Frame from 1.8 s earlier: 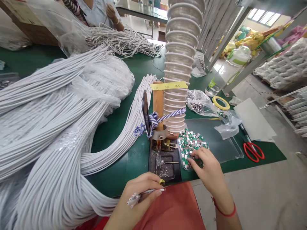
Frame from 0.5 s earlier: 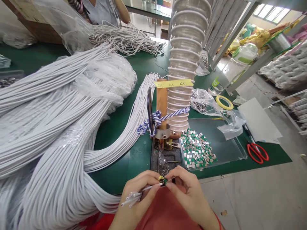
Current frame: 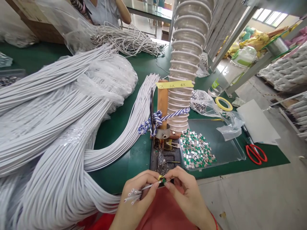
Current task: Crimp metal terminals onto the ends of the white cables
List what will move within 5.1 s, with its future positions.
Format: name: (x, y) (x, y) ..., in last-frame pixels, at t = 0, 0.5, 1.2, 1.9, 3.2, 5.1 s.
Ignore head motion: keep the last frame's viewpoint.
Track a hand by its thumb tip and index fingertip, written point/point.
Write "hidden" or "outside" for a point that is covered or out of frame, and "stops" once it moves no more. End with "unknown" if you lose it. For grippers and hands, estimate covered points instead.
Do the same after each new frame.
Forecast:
bunch of white cables: (136, 195) (136, 197) (137, 186) (135, 188) (141, 195) (133, 220)
green board metal connector: (164, 181) (164, 182) (162, 176) (161, 175) (163, 175) (178, 191)
left hand: (157, 181)/(160, 191) (156, 181)/(159, 192) (155, 173)/(158, 185) (154, 175)/(158, 185) (158, 178)/(159, 194) (151, 198)/(159, 204)
right hand: (168, 183)/(163, 182) (175, 175)/(168, 182) (168, 172)/(168, 180) (166, 173)/(166, 180) (166, 177)/(169, 178) (179, 192)/(179, 200)

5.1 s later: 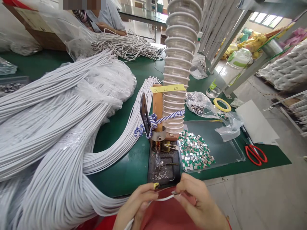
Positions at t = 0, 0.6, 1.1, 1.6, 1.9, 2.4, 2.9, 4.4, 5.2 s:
bunch of white cables: (130, 223) (149, 224) (165, 225) (139, 220) (138, 219) (137, 199) (136, 210) (135, 202) (134, 191)
green board metal connector: hidden hidden hidden hidden hidden hidden (184, 167) (161, 186) (159, 178)
right hand: (177, 195)/(177, 203) outside (166, 227)/(167, 225) (164, 209)/(164, 219) (172, 207)/(169, 218) (192, 161)/(189, 164) (187, 170)/(181, 171) (167, 187)/(169, 190) (163, 176)/(163, 181)

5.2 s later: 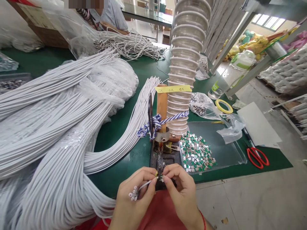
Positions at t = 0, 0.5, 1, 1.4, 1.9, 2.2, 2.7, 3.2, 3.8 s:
bunch of white cables: (136, 192) (134, 192) (136, 193) (140, 195) (135, 190) (133, 193) (130, 194) (133, 216) (135, 196)
green board metal connector: (161, 179) (160, 179) (160, 179) (162, 179) (159, 176) (159, 176) (156, 174) (159, 193) (160, 180)
left hand: (154, 178)/(157, 187) (153, 179)/(154, 187) (154, 180)/(156, 187) (157, 181)/(160, 193) (154, 178)/(156, 189) (155, 177)/(157, 188) (153, 180)/(155, 190) (157, 198)/(155, 216) (156, 181)/(156, 194)
right hand: (165, 177)/(165, 183) (165, 176)/(165, 182) (163, 180)/(163, 181) (164, 179)/(166, 180) (166, 175)/(165, 181) (165, 176)/(164, 182) (166, 177)/(166, 184) (167, 196)/(167, 199) (166, 181)/(167, 188)

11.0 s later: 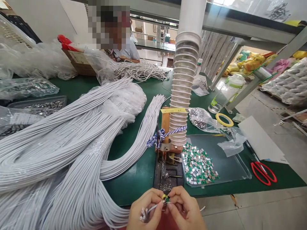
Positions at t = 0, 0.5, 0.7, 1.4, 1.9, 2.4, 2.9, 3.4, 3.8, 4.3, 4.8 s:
bunch of white cables: (145, 214) (147, 204) (145, 199) (144, 195) (144, 197) (144, 200) (146, 201) (143, 197) (141, 197) (140, 197) (137, 212)
green board metal connector: (166, 200) (167, 194) (164, 189) (163, 187) (164, 188) (164, 189) (165, 188) (163, 185) (162, 184) (162, 184) (160, 196)
left hand: (161, 201)/(162, 211) (160, 192)/(161, 204) (159, 189)/(159, 200) (158, 186)/(158, 196) (159, 187)/(158, 198) (160, 190)/(162, 199) (162, 190)/(162, 205) (159, 187)/(159, 199) (159, 186)/(160, 197) (158, 187)/(160, 197) (157, 199)/(156, 214)
right hand: (165, 204)/(166, 201) (171, 191)/(173, 197) (167, 189)/(170, 196) (166, 185)/(168, 191) (172, 186)/(174, 193) (167, 187)/(165, 191) (171, 187)/(175, 192) (168, 186)/(165, 191) (167, 186)/(163, 191) (169, 186)/(165, 191) (167, 203)/(167, 201)

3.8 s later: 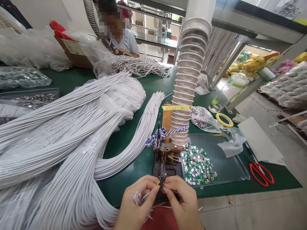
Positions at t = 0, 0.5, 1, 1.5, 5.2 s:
bunch of white cables: (138, 198) (137, 198) (133, 214) (137, 206) (139, 212)
green board metal connector: (161, 185) (161, 185) (157, 197) (160, 190) hidden
left hand: (157, 187)/(158, 198) (157, 188)/(158, 198) (155, 200)/(153, 215) (157, 194)/(157, 207) unknown
right hand: (166, 188)/(161, 192) (167, 188)/(163, 193) (165, 205)/(165, 202) (173, 191)/(170, 199) (165, 205)/(162, 209)

